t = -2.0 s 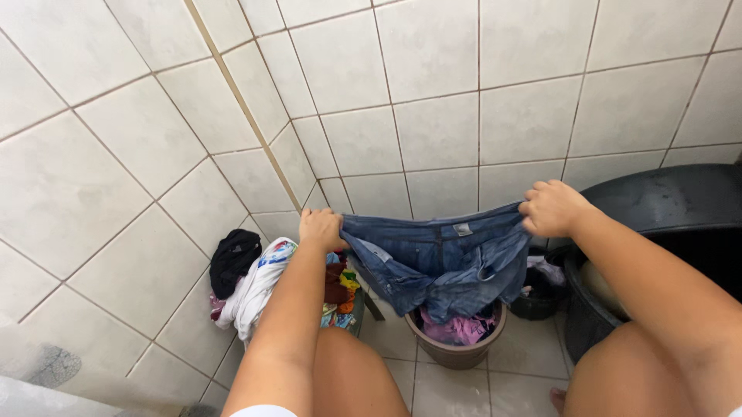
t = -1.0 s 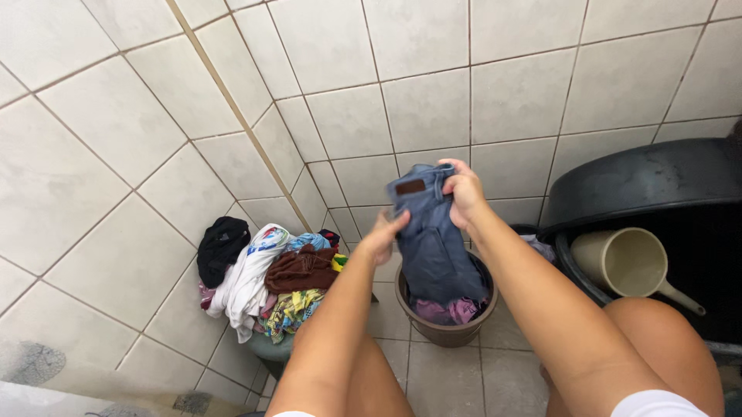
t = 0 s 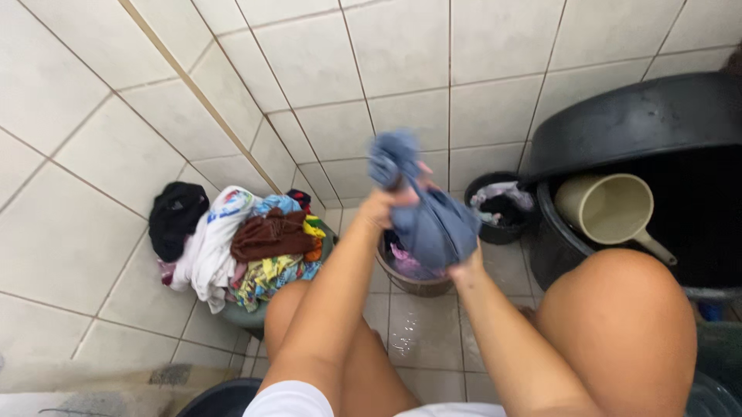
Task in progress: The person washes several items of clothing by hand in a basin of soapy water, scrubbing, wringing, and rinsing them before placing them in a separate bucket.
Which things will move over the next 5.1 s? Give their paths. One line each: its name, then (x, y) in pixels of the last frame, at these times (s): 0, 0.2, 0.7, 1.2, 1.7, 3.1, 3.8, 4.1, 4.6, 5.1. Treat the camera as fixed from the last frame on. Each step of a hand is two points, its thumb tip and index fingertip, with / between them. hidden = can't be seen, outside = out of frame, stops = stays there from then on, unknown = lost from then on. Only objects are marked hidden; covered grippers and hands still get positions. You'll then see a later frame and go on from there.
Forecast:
light blue denim shorts: (427, 218) (414, 219) (437, 242) (428, 205) (427, 203) (427, 196) (480, 282) (454, 205) (446, 200) (457, 239)
left hand: (415, 201)/(421, 172) (385, 182)/(393, 187) (452, 246)/(444, 246) (369, 192)/(421, 183) (431, 193)/(447, 201) (429, 191)/(448, 198) (483, 313)/(468, 302) (463, 217)/(438, 193) (429, 244)/(442, 203) (453, 262)/(460, 233)
right hand: (458, 218)/(444, 213) (448, 211)/(447, 206) (424, 306)/(424, 301) (474, 189)/(453, 189) (453, 196)/(444, 189) (460, 194)/(450, 190) (417, 369)/(421, 364) (424, 274)/(419, 272) (475, 161)/(477, 153) (478, 159)/(460, 173)

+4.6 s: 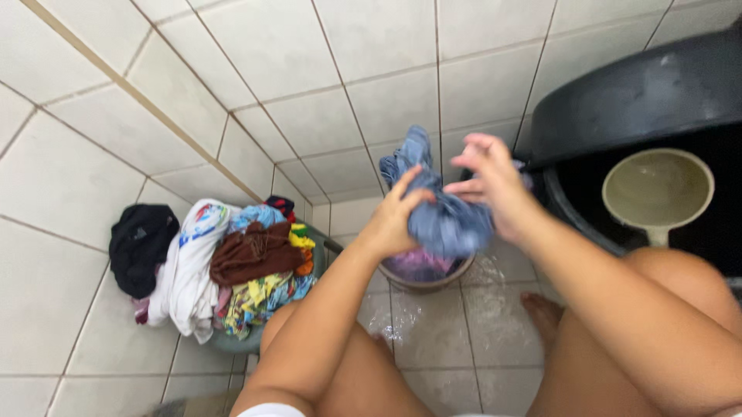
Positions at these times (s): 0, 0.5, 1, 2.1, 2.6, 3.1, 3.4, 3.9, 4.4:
light blue denim shorts: (438, 208) (456, 258) (396, 191) (454, 234) (429, 214) (85, 394) outside outside outside
left hand: (423, 248)/(433, 203) (452, 276)/(458, 245) (374, 174)/(405, 168) (470, 260)/(459, 258) (448, 226)/(429, 190) (224, 262)/(169, 233) outside outside (267, 265)/(232, 253)
right hand: (467, 155)/(467, 143) (467, 147)/(449, 165) (453, 173)/(463, 156) (428, 337)/(432, 329) (416, 309)/(407, 302) (267, 266)/(253, 244) (226, 413)/(226, 398) outside (287, 249)/(288, 236)

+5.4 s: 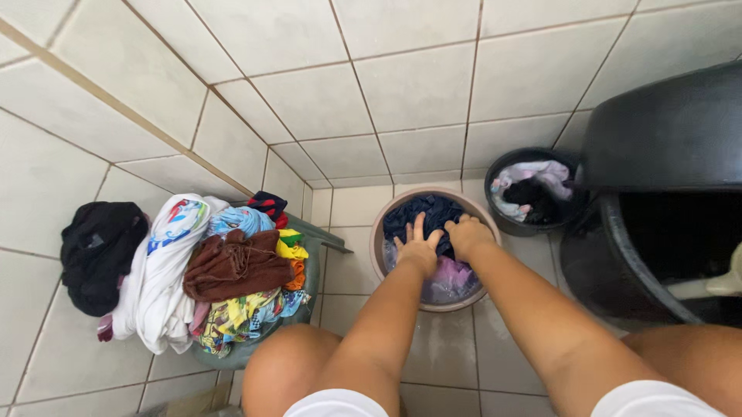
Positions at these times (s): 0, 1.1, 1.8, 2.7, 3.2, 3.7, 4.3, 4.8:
dark navy shorts: (422, 218) (418, 239) (433, 267) (429, 259) (409, 241) (421, 220) (442, 279) (428, 221)
left hand: (436, 262)/(442, 233) (390, 190)/(398, 180) (430, 278)/(426, 240) (424, 241)/(416, 229) (379, 168)/(361, 150) (322, 160)/(316, 155) (421, 128)/(407, 116) (309, 143)/(296, 137)
right hand: (462, 255)/(452, 230) (464, 247)/(468, 230) (442, 274)/(439, 256) (450, 255)/(445, 230) (453, 250)/(448, 209) (504, 154)/(500, 130) (455, 210)/(457, 219) (522, 189)/(525, 190)

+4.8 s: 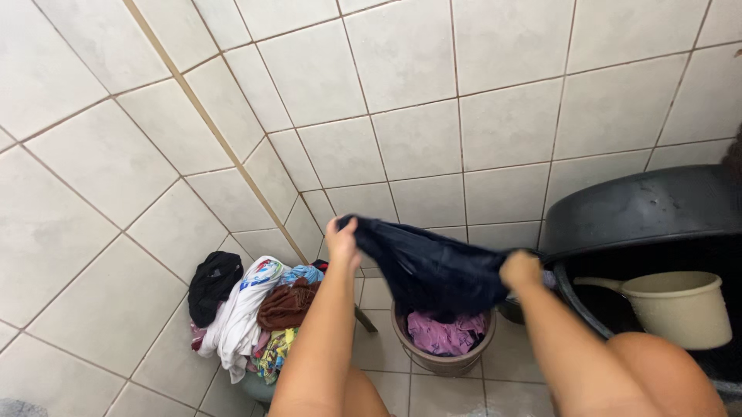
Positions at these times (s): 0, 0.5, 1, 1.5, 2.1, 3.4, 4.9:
dark navy shorts: (431, 269) (436, 261) (445, 284) (446, 269) (456, 270) (460, 280) (432, 259)
left hand: (355, 218)/(347, 214) (334, 225)/(329, 224) (404, 222)/(414, 226) (406, 229)/(414, 220) (412, 205)/(440, 230) (464, 258)/(450, 201) (419, 216)/(411, 211)
right hand: (506, 263)/(510, 266) (525, 230)/(521, 227) (435, 241)/(452, 222) (471, 220)/(448, 200) (486, 211)/(473, 202) (472, 200)/(462, 217) (436, 326)/(435, 316)

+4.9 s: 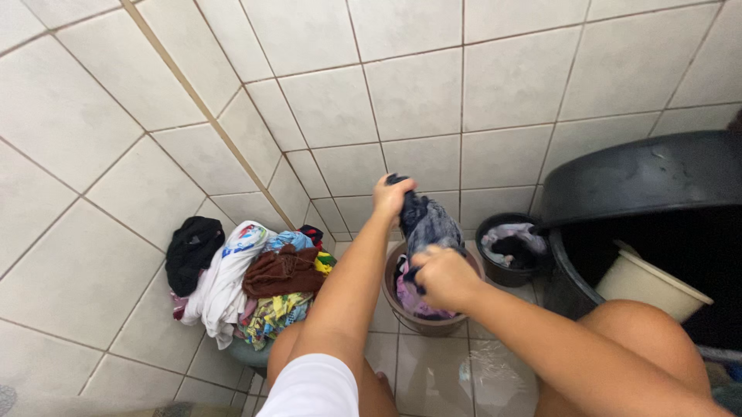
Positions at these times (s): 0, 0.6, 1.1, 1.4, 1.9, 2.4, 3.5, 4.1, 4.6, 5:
dark navy shorts: (427, 229) (432, 212) (436, 235) (442, 228) (452, 254) (460, 229) (427, 255) (445, 294) (448, 298) (402, 244)
left hand: (413, 183)/(404, 178) (390, 186)/(375, 184) (371, 210)/(383, 188) (400, 197)/(394, 194) (468, 217)/(459, 199) (481, 305)/(483, 300) (423, 230)/(432, 235) (471, 275)/(467, 269) (469, 275)/(472, 265) (394, 201)/(392, 200)
right hand: (430, 299)/(429, 289) (423, 269)/(439, 244) (500, 231)/(447, 230) (494, 210)/(507, 202) (419, 315)/(402, 301) (493, 218)/(445, 220) (441, 242)/(444, 237) (425, 365)/(423, 361) (414, 350)/(408, 348) (445, 240)/(442, 244)

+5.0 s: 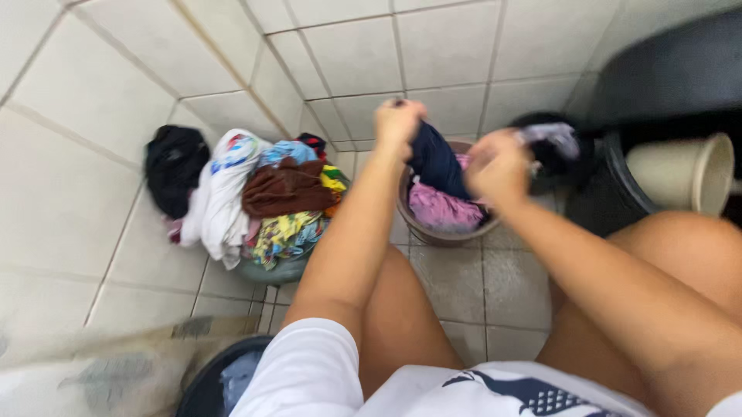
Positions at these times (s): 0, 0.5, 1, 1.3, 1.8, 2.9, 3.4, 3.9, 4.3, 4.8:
dark navy shorts: (437, 160) (224, 305) outside outside outside hidden hidden hidden hidden hidden
pink printed garment: (442, 205) (442, 205) (442, 205) (442, 205) (442, 205) (468, 162) (470, 184) (460, 191) (461, 193) (455, 199)
left hand: (420, 105)/(417, 104) (265, 244)/(255, 217) outside (291, 403)/outside (298, 252)/(248, 236) (454, 123)/(455, 131) (439, 175)/(451, 164) (458, 218)/(463, 195) (450, 226)/(453, 206) (403, 168)/(403, 166)
right hand: (482, 154)/(478, 158) (311, 225)/(312, 216) (267, 364)/(266, 321) (316, 350)/(319, 346) (291, 229)/(289, 202) (473, 182)/(471, 181) (497, 158)/(502, 146) (466, 216)/(468, 209) (469, 222)/(471, 218) (503, 197)/(503, 198)

